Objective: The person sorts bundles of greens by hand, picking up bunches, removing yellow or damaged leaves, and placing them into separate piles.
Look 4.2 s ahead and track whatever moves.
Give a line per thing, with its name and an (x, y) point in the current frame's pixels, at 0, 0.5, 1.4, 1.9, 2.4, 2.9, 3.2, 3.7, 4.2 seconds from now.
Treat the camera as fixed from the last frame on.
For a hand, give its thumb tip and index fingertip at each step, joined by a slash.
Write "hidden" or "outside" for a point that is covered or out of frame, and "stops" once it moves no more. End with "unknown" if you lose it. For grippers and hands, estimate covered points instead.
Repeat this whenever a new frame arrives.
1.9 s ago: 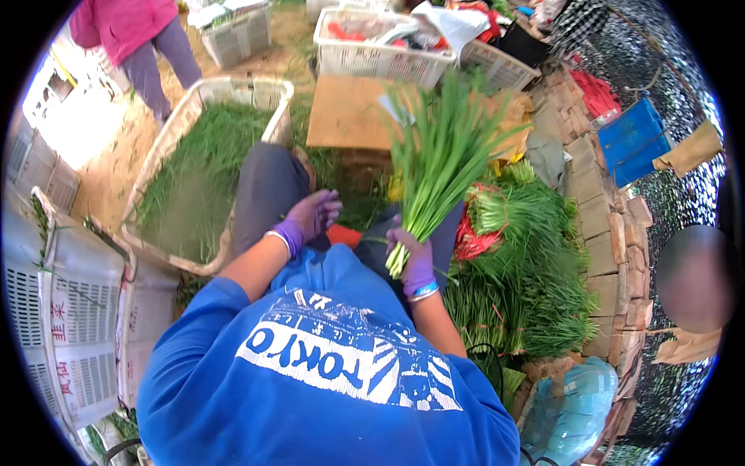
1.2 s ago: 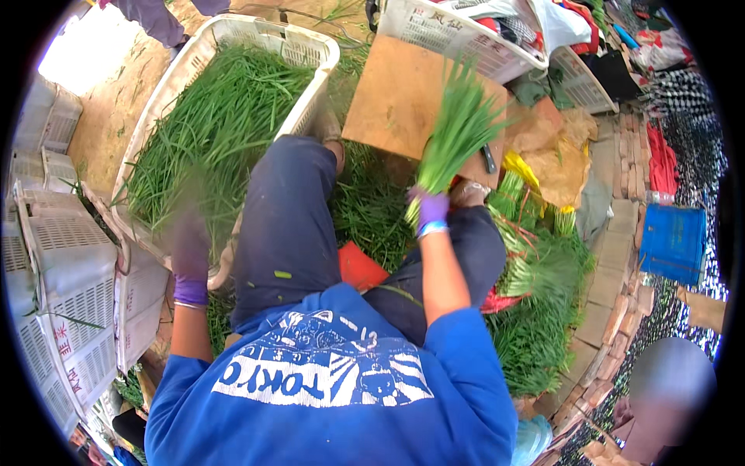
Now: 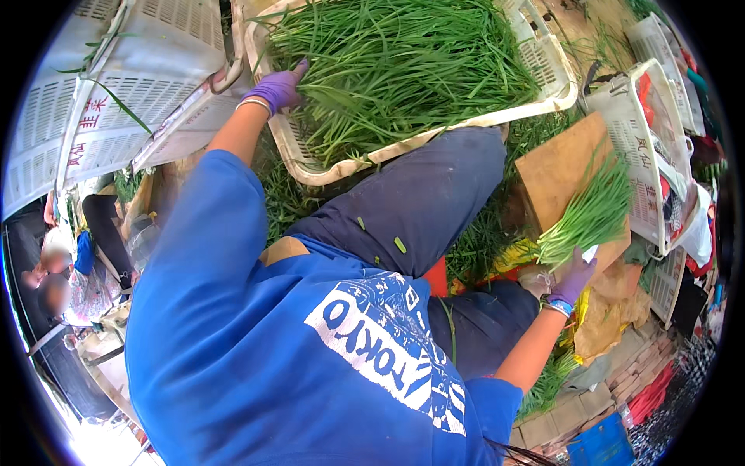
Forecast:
large bunch of green chives: hidden hidden (333, 41) (358, 48) (378, 55) outside (397, 45) outside (400, 17)
left hand: (300, 92)/(307, 63) outside (277, 59)/(272, 59) outside (331, 78)/(321, 72) outside (331, 62)/(338, 47) outside (361, 41)/(349, 39)
right hand: (578, 248)/(592, 249) (558, 300)/(566, 291) (505, 306)/(517, 300) (508, 306)/(519, 299) (501, 319)/(511, 313) (500, 311)/(508, 307) stops

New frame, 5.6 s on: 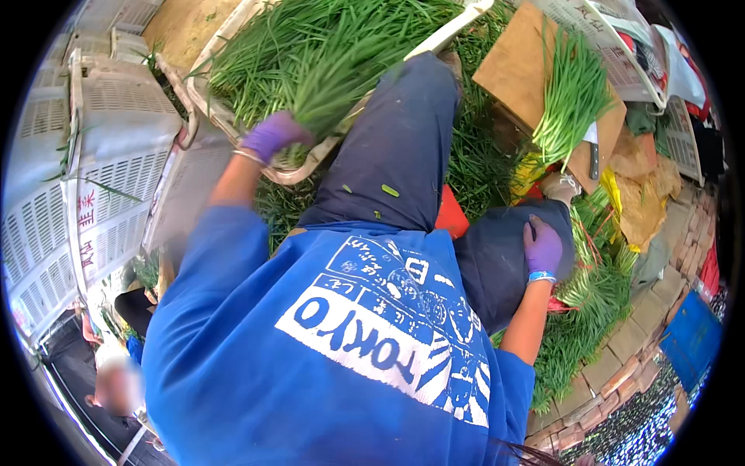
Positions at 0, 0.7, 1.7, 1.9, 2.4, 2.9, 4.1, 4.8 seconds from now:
large bunch of green chives: (335, 84) (336, 78) (337, 61) (339, 56) (321, 46) (365, 64) (510, 145) (617, 156)
left hand: (310, 138)/(297, 134) (318, 122)/(306, 114) (323, 110)/(308, 83) (327, 111)/(310, 81) (275, 90)/(285, 90) (342, 132)/(344, 115) (427, 231)/(455, 204) (523, 191)/(563, 136)
right hand: (530, 224)/(535, 216) (528, 222)/(534, 214) (527, 223)/(533, 216) (527, 222)/(533, 215) (526, 219)/(532, 213) (527, 220)/(531, 214) (528, 226)/(469, 138) (624, 143)/(635, 113)

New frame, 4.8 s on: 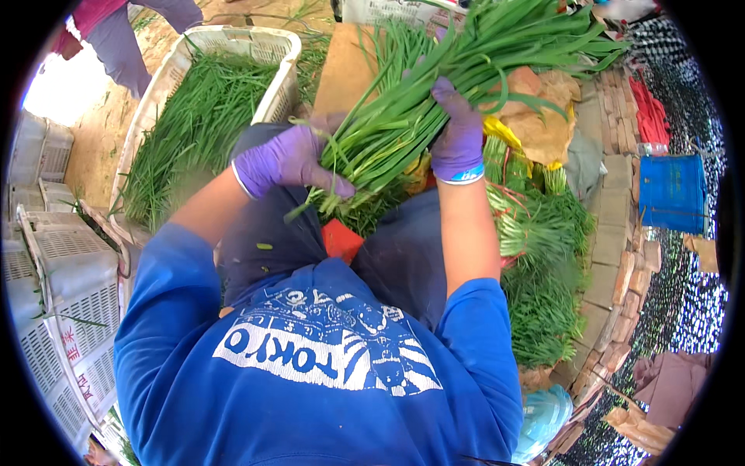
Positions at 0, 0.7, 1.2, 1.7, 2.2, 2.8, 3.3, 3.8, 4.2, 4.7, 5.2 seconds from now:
large bunch of green chives: (428, 103) (383, 26) (372, 59) (461, 163) (559, 154) (463, 264) (486, 161) (510, 138) (549, 137) (478, 144) (470, 180)
left hand: (352, 193)/(373, 125) (375, 56)/(370, 17) (387, 24)/outside (405, 231)/(404, 196) (345, 249)/(355, 243) (429, 316)/(493, 232) (379, 262)/(386, 265) (377, 261)/(376, 271) (285, 258)/(317, 240) (415, 244)/(364, 69) (383, 264)/(402, 256)
right hand: (428, 87)/(433, 53) (366, 70)/(369, 40) (357, 45)/(367, 22) (541, 67)/(520, 58) (698, 155)/(690, 117) (532, 159)/(504, 86) (598, 60)/(583, 39) (605, 85)/(592, 68) (640, 118)/(631, 101) (607, 32)/(587, 10) (598, 4)/(571, 6)

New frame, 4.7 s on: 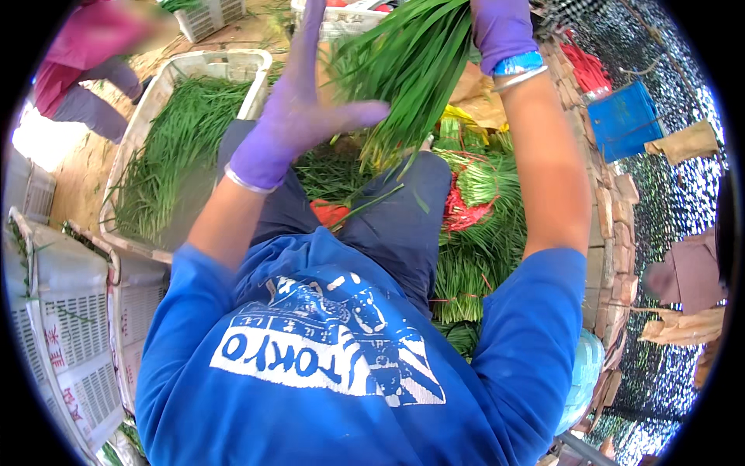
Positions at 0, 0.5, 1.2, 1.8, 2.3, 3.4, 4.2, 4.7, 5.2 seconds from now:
large bunch of green chives: (413, 61) (419, 101) (476, 67) (432, 71) (479, 73) (431, 217) (421, 218) (426, 218) (421, 219)
left hand: (384, 118)/(333, 9) (365, 191)/(382, 191) (323, 181)/(333, 180) (362, 111)/(394, 115) (299, 138)/(337, 146) (301, 134)/(318, 129) (356, 219)/(340, 193) (365, 226)/(367, 200) (299, 170)/(305, 160)
right hand: outside outside (551, 5)/(541, 7) outside outside (499, 257)/(509, 258) (491, 258)/(501, 260) (488, 263)/(499, 263) (485, 253)/(479, 238)

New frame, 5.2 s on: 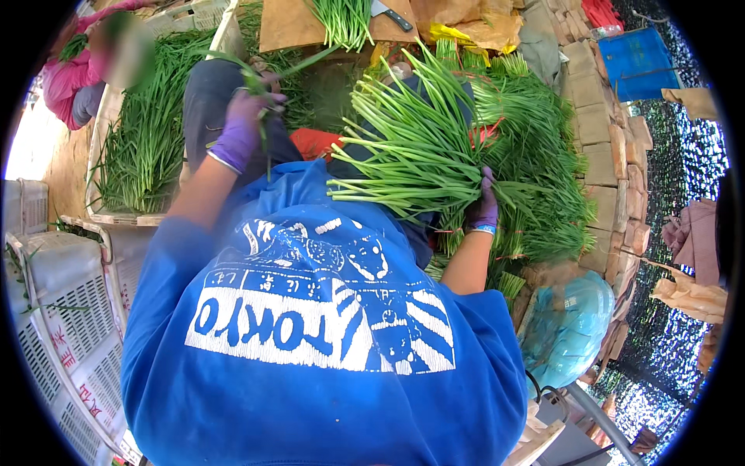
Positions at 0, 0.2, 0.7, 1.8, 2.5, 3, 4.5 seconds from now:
left hand: (276, 101)/(282, 91) (356, 148)/(366, 149) (363, 170)/(372, 157) (355, 194)/(378, 181) (376, 94)/(389, 97) (327, 87)/(343, 98) (346, 150)/(342, 153)

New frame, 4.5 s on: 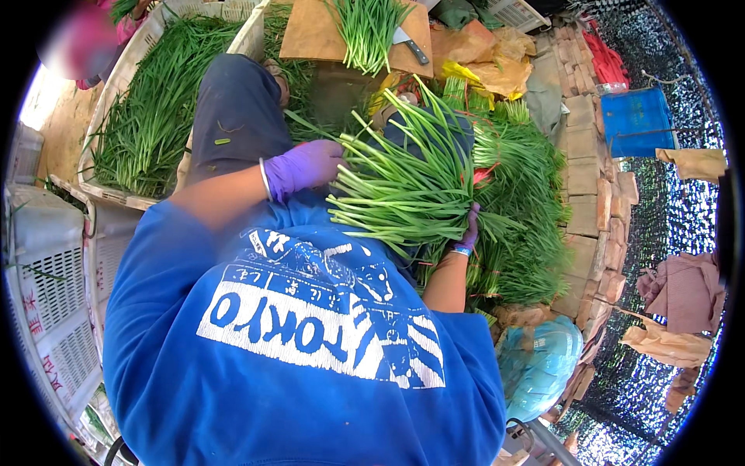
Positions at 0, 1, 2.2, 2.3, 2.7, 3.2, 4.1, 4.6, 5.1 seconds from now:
left hand: (347, 171)/(343, 173) (326, 121)/(332, 127) (297, 112)/(303, 114) (298, 109)/(304, 111) (381, 155)/(379, 109) (390, 168)/(403, 137) (295, 122)/(301, 107) (352, 152)/(358, 150) (357, 159)/(370, 151)

